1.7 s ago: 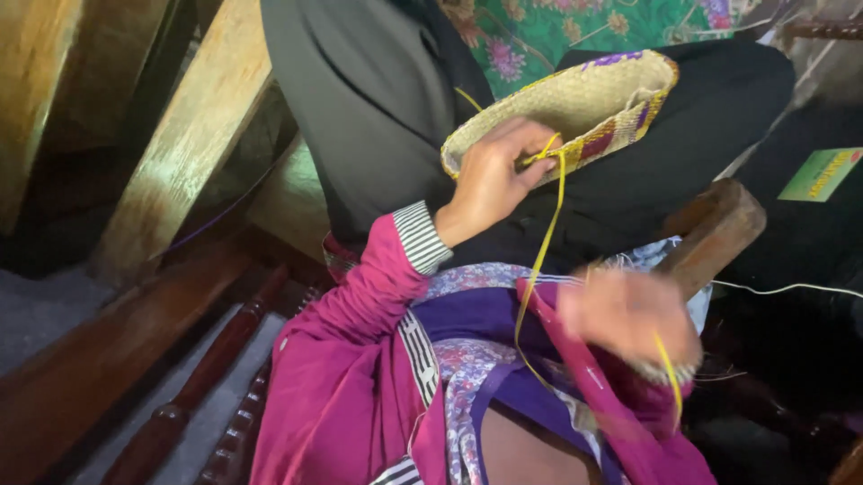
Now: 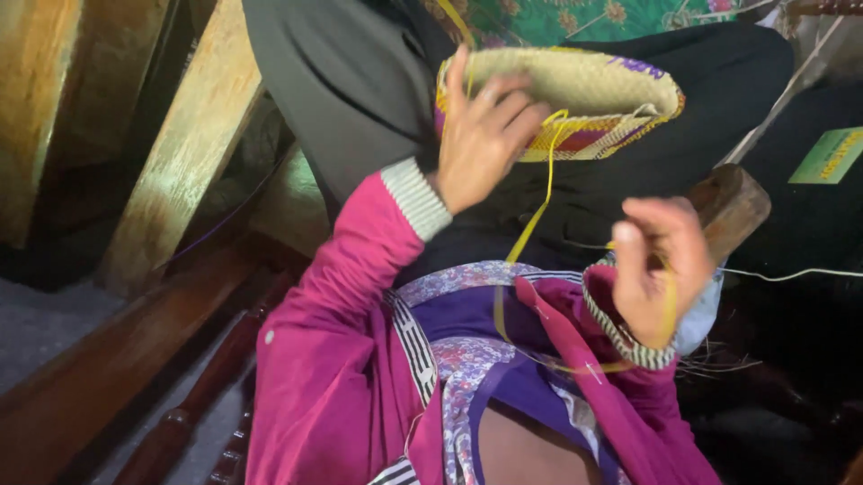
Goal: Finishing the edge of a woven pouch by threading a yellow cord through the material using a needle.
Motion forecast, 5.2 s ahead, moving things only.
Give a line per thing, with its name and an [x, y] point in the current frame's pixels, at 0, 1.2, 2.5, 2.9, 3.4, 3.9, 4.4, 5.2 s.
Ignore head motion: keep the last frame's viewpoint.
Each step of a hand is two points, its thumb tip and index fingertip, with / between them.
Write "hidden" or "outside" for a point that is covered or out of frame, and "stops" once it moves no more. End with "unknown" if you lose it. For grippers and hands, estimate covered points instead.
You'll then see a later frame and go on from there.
woven straw pouch: [566, 102] [556, 114] [564, 118] [562, 117] [563, 117] [566, 118] [562, 146] [559, 152]
yellow cord: [510, 269] [506, 320] [423, 149] [454, 306] [416, 282] [399, 269] [408, 302] [421, 315]
metal needle: [587, 245] hidden hidden [514, 239] [528, 227] [544, 213] [565, 196] [557, 205]
left hand: [541, 121]/[544, 108] [531, 161]/[521, 162] [533, 159]/[526, 154] [525, 161]/[526, 149] [513, 164]/[517, 154] [521, 162]/[525, 154] [527, 182]/[520, 183] [529, 186]/[527, 184]
right hand: [615, 222]/[628, 199] [540, 158]/[532, 152] [580, 180]/[576, 148] [542, 246]/[536, 239] [539, 258]/[529, 241] [546, 263]/[540, 245] [575, 199]/[569, 201] [579, 214]/[566, 213]

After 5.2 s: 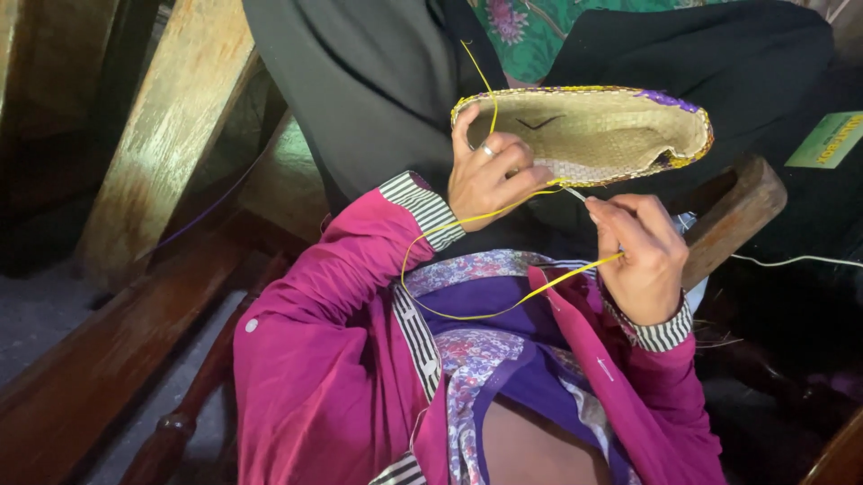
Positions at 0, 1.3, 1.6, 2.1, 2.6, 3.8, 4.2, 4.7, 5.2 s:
woven straw pouch: [585, 136] [581, 126] [581, 124] [580, 125] [578, 124] [583, 123] [585, 126] [605, 93] [594, 103]
yellow cord: [425, 307] [427, 313] [427, 310] [437, 319] [450, 322] [469, 327] [470, 327] [481, 339] [507, 323]
metal needle: [576, 194] [563, 183] [561, 182] [561, 182] hidden [561, 182] [562, 187] [599, 164] [524, 156]
left hand: [549, 173]/[545, 170] [549, 172]/[549, 162] [549, 171]/[549, 160] [546, 171]/[552, 161] [545, 170]/[545, 166] [550, 172]/[542, 170] [554, 174]/[548, 167] [562, 169]/[559, 163] [469, 162]/[463, 156]
right hand: [601, 206]/[587, 204] [582, 191]/[569, 192] [576, 189]/[567, 187] [576, 187]/[560, 181] [570, 192]/[562, 183] [570, 191]/[568, 181] [569, 197]/[570, 186] [611, 214]/[608, 142] [597, 171]/[598, 155]

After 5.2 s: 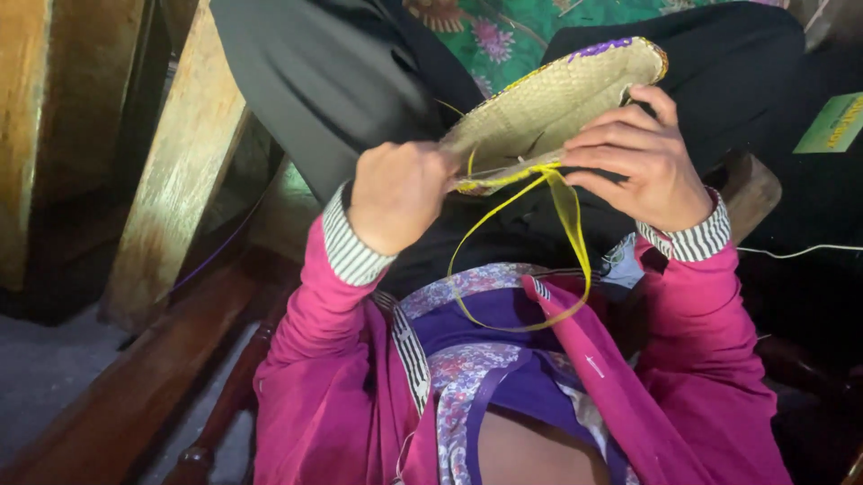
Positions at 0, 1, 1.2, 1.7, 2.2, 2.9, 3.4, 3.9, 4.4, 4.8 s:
woven straw pouch: [556, 115] [562, 102] [550, 100] [550, 94] [562, 89] [553, 94] [539, 90] [545, 96] [546, 110] [547, 113]
yellow cord: [499, 327] [699, 167] [688, 152] [663, 142] [591, 166] [550, 162] [535, 134] [413, 174] [519, 115] [540, 130]
left hand: [447, 181]/[441, 176] [499, 178]/[508, 136] [512, 171]/[515, 160] [521, 164]/[522, 153] [519, 155]/[530, 123] [497, 147]/[506, 124] [548, 148]/[532, 136] [533, 127]/[532, 115] [518, 128]/[512, 136] [504, 163]/[518, 139]
right hand: [569, 176]/[566, 161] [567, 152]/[579, 140] [568, 154]/[584, 138] [569, 154]/[571, 150] [579, 158]/[579, 162] [580, 151]/[557, 145] [549, 130]/[549, 120] [563, 121]/[553, 120] [551, 141]/[554, 139] [551, 150]/[558, 144]

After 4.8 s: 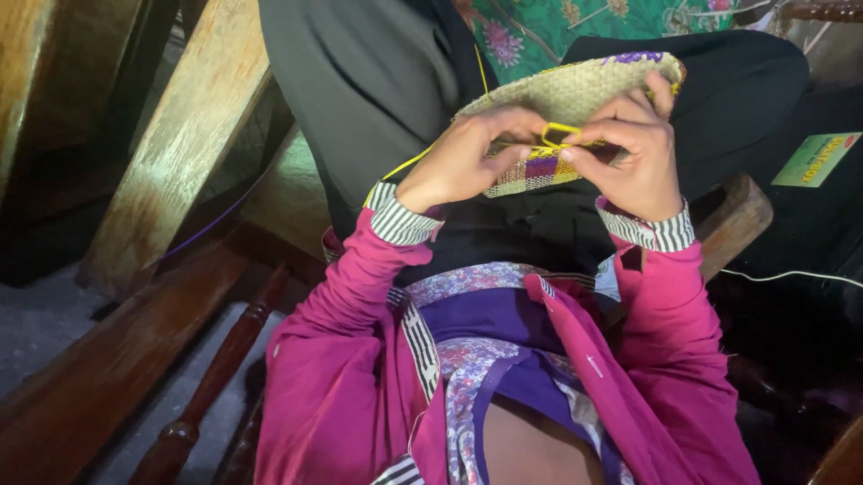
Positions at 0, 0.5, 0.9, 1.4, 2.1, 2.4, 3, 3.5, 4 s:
yellow cord: [560, 129] [541, 133] [411, 138] [557, 140] [562, 159] [549, 165] [563, 171] [570, 167] [537, 157]
left hand: [522, 158]/[539, 136] [513, 115]/[523, 86] [541, 160]/[563, 131] [553, 133]/[558, 122] [551, 160]/[547, 161] [533, 161]/[533, 157] [538, 176]/[546, 167] [528, 160]/[557, 166] [514, 122]/[514, 132]
right hand: [566, 151]/[574, 146] [567, 164]/[564, 158] [566, 161]/[573, 161] [567, 163]/[580, 165] [576, 167]/[583, 166] [583, 178]/[593, 179] [577, 181]/[582, 155] [570, 176]/[590, 147] [566, 192]/[573, 145]

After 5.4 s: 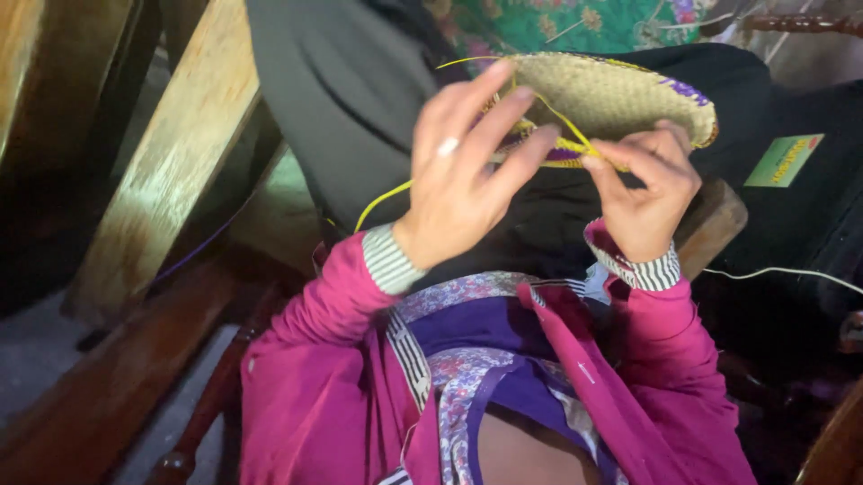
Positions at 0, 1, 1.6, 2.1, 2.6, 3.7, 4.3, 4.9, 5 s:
woven straw pouch: [600, 108] [588, 149] [593, 148] [590, 158] [580, 149] [568, 138] [570, 138] [563, 138] [565, 132]
yellow cord: [564, 121] [464, 163] [473, 185] [638, 224] [650, 259] [672, 190] [649, 155] [558, 303] [518, 266]
left hand: [541, 149]/[551, 122] [565, 197]/[566, 179] [556, 188]/[552, 168] [542, 174]/[544, 166] [540, 162]/[527, 151] [568, 193]/[554, 159] [539, 195]/[549, 162] [535, 165]/[535, 158] [536, 168]/[541, 158]
right hand: [584, 163]/[594, 149] [584, 170]/[582, 156] [577, 159]/[575, 159] [746, 253]/[744, 241] [760, 351]/[756, 349] [676, 279]/[690, 265] [647, 208]/[660, 202] [599, 218]/[592, 200] [566, 177]/[559, 156]

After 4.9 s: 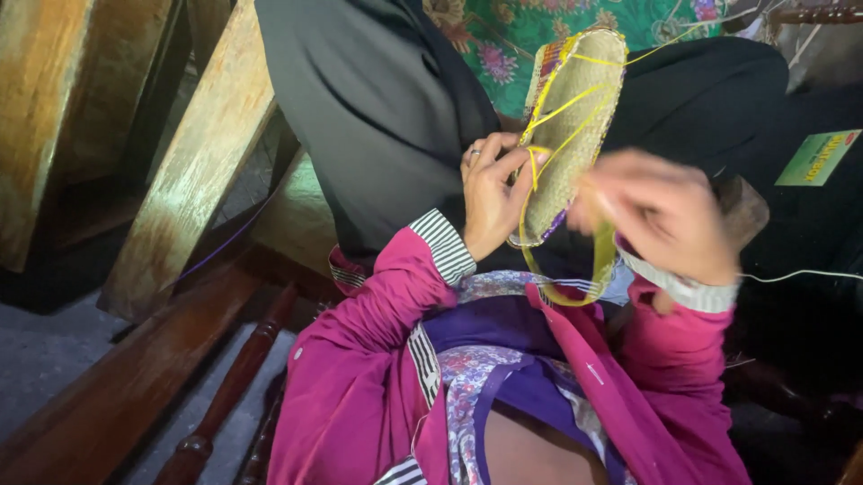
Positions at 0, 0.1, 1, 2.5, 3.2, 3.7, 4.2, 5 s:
woven straw pouch: [569, 135] [571, 129] [555, 145] [572, 157] [560, 143] stops
yellow cord: [566, 299] [527, 263] [600, 121] [599, 145] [558, 129] [553, 134] [549, 134] [595, 148]
metal needle: hidden hidden [557, 131] [572, 132] [538, 129] [536, 140] [532, 142] hidden
left hand: [542, 163]/[543, 157] [543, 166]/[548, 156] [518, 153]/[525, 132] [531, 158]/[538, 129] [521, 159]/[528, 133] [519, 164]/[528, 136] [516, 167]/[523, 140] [561, 178]/[558, 169]
right hand: [601, 212]/[592, 194] [571, 174]/[563, 153] [597, 124]/[610, 113] [597, 140]/[589, 129] [558, 133]/[553, 124] [550, 142]/[553, 134] [546, 145]/[549, 139] [566, 150]/[570, 143]

